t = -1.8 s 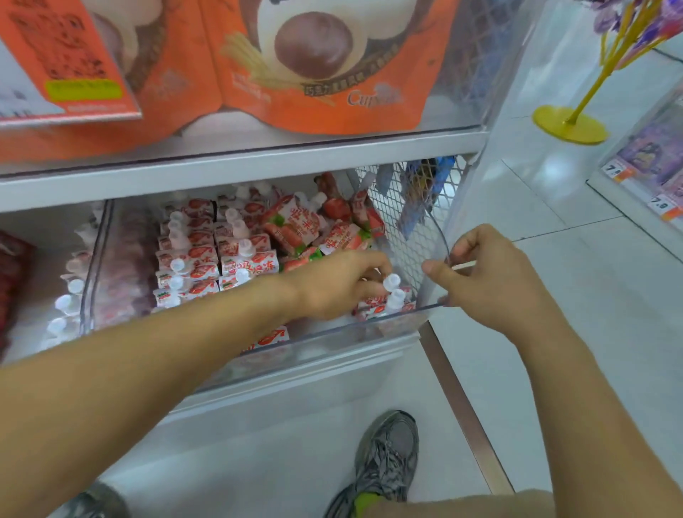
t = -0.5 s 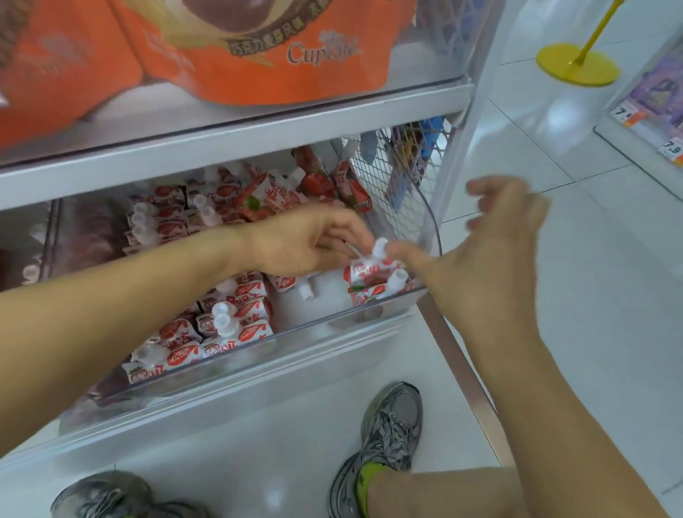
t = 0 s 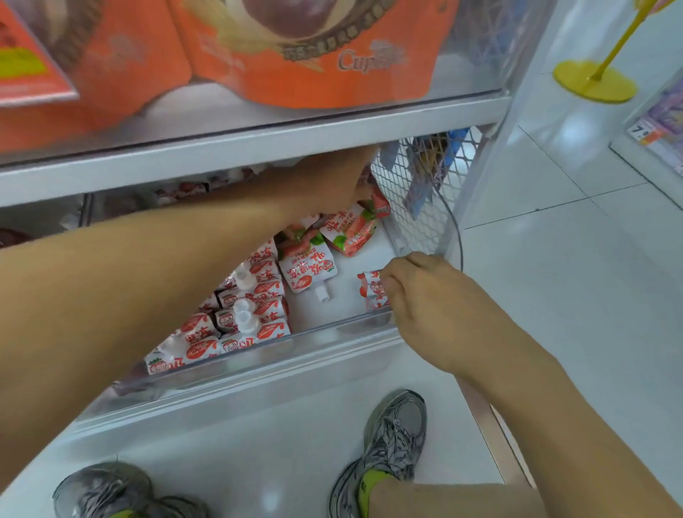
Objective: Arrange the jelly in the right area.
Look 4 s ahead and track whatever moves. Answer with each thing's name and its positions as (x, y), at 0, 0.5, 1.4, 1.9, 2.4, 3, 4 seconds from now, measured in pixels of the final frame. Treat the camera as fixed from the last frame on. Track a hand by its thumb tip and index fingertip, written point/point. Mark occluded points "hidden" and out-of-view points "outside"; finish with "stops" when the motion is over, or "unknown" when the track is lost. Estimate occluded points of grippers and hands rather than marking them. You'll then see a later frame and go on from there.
red and white jelly pouch: (372, 203) (373, 216) (375, 265) stops
red and white jelly pouch: (349, 228) (349, 228) (350, 232) (355, 239) (364, 235) (374, 264) (374, 264)
red and white jelly pouch: hidden hidden hidden hidden hidden (370, 223) (372, 239)
right hand: (390, 281)/(388, 287) (396, 280)/(380, 274) (379, 274)/(369, 231) (378, 272)/(373, 220) (378, 270)/(372, 235) (447, 226)/(459, 217) (381, 264)/(378, 253)

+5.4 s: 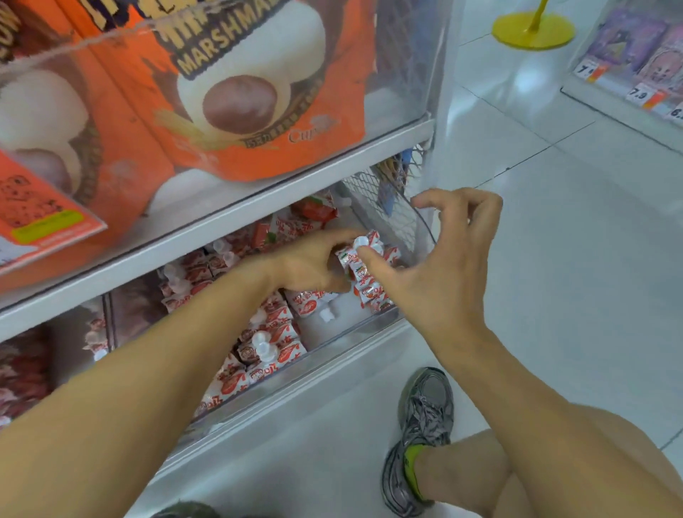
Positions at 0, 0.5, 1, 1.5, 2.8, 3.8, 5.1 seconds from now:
red and white jelly pouch: (316, 208) (322, 219) (323, 210) (347, 239) (352, 235) stops
red and white jelly pouch: (275, 232) hidden hidden hidden (318, 226) (175, 337) (175, 357)
red and white jelly pouch: (311, 300) (311, 300) (311, 300) (311, 300) (311, 300) (315, 294) (262, 291)
left hand: (351, 287)/(373, 238) (326, 209)/(319, 184) (341, 203)/(319, 189) (338, 262)/(354, 218) (310, 231)/(316, 198) (224, 309)/(200, 277) (255, 317)/(244, 284)
right hand: (364, 247)/(414, 200) (355, 267)/(353, 239) (340, 278)/(349, 238) (377, 254)/(377, 230) (388, 262)/(418, 214) (313, 296)/(298, 268) (268, 297)/(266, 269)

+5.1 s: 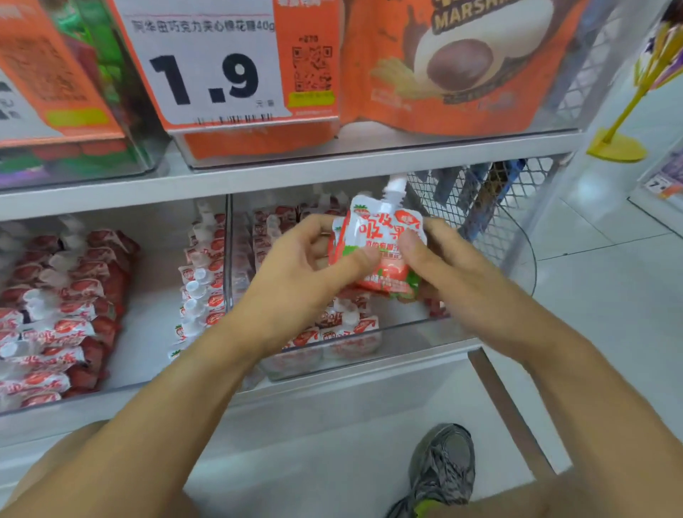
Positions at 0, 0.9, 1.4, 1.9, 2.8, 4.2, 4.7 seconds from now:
red and white jelly pouch: (341, 244) (438, 171) (419, 222) (418, 222) (416, 224) (429, 219) (429, 219)
red and white jelly pouch: (382, 244) (436, 192) (422, 232) (422, 233) (421, 234) (430, 226) (430, 226)
red and white jelly pouch: hidden (404, 234) (390, 233) (387, 229) (391, 209) (421, 209) (417, 212)
left hand: (378, 258)/(363, 236) (435, 251)/(420, 252) (389, 253)/(388, 221) (373, 244)/(377, 222) (394, 186)/(387, 174) (405, 235)/(418, 221) (360, 244)/(366, 208)
right hand: (400, 240)/(388, 227) (415, 198)/(431, 157) (430, 226)/(406, 209) (434, 211)/(409, 206) (427, 215)/(401, 204) (504, 271)/(518, 272) (508, 252)/(547, 259)

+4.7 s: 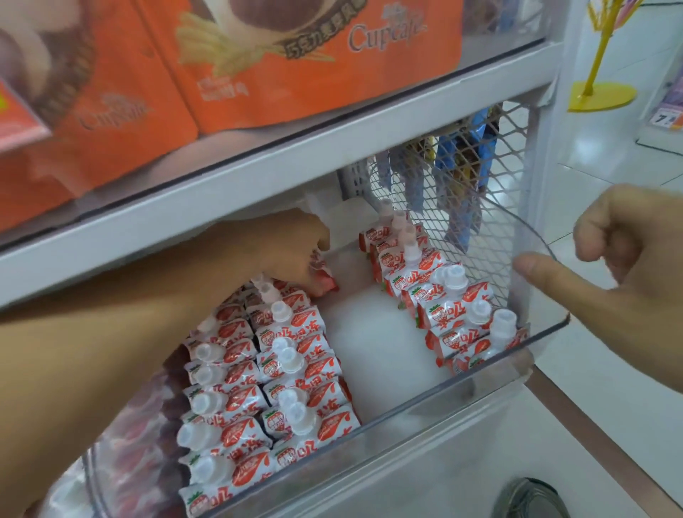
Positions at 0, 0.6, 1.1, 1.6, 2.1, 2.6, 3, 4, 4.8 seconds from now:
red and white jelly pouch: (319, 276) (350, 214) (371, 213) (368, 217) (377, 220) stops
left hand: (325, 291)/(325, 243) (359, 205)/(329, 216) (368, 208)/(352, 223) (355, 210)/(357, 217) (400, 218)/(388, 239) (418, 275)/(419, 277) (464, 323)/(465, 318) (381, 199)/(385, 224) (389, 203)/(395, 228)
right hand: (508, 262)/(576, 255) (387, 272)/(388, 201) (390, 272)/(387, 200) (391, 274)/(387, 199) (425, 322)/(424, 259) (526, 318)/(547, 251) (511, 312)/(534, 276) (539, 296)/(542, 277) (538, 298)/(549, 287)

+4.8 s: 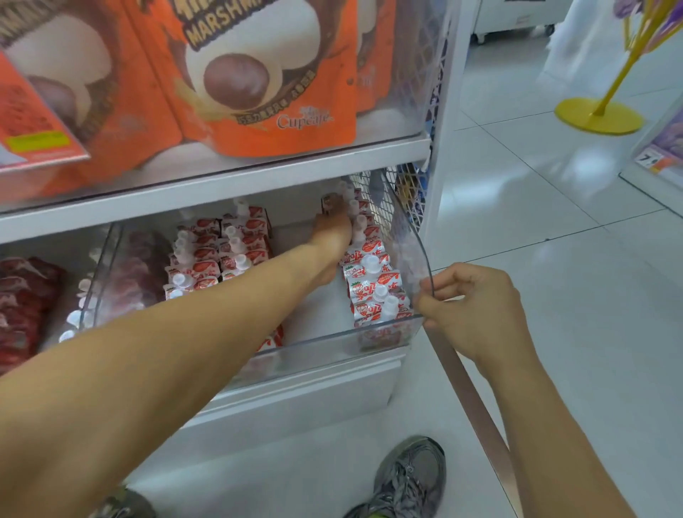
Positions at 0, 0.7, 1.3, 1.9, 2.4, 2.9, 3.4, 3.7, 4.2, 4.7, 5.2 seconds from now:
clear plastic bin: (267, 288) (271, 288) (284, 288) stops
row of red and white jelly pouches: (246, 256) (246, 256) (246, 256) (245, 289) (253, 286) (269, 285) (275, 285) (271, 283) (275, 285) (283, 279) (294, 289)
left hand: (343, 198)/(349, 217) (399, 272)/(386, 274) (227, 355)/(232, 320) (263, 329)/(254, 329) (270, 284)/(258, 279) (263, 250)/(242, 255) (267, 259)/(261, 264) (281, 260)/(244, 240) (279, 231)/(251, 229) (255, 210)/(234, 219) (262, 213)/(267, 214)
right hand: (414, 297)/(421, 291) (413, 296)/(422, 288) (238, 315)/(263, 260) (259, 349)/(246, 286) (240, 342)/(265, 256) (277, 281)/(268, 261) (271, 248)/(274, 230) (269, 258)/(272, 233) (270, 251)/(276, 225) (275, 216)/(274, 205) (313, 220)/(303, 215)

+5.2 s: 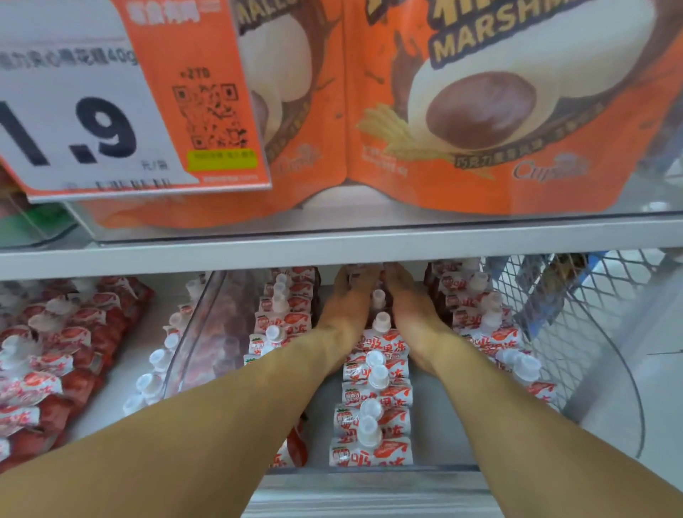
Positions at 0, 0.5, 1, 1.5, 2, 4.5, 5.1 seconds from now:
left hand: (373, 270)/(370, 270) (371, 266)/(358, 270) (372, 284)/(369, 313) (382, 338)/(389, 354) (386, 375)/(401, 390) (353, 277)/(360, 281) (350, 272)/(367, 293)
right hand: (403, 282)/(389, 273) (384, 269)/(373, 275) (371, 295)/(356, 320) (375, 350)/(370, 348) (381, 384)/(384, 390) (385, 283)/(372, 294) (387, 271)/(381, 260)

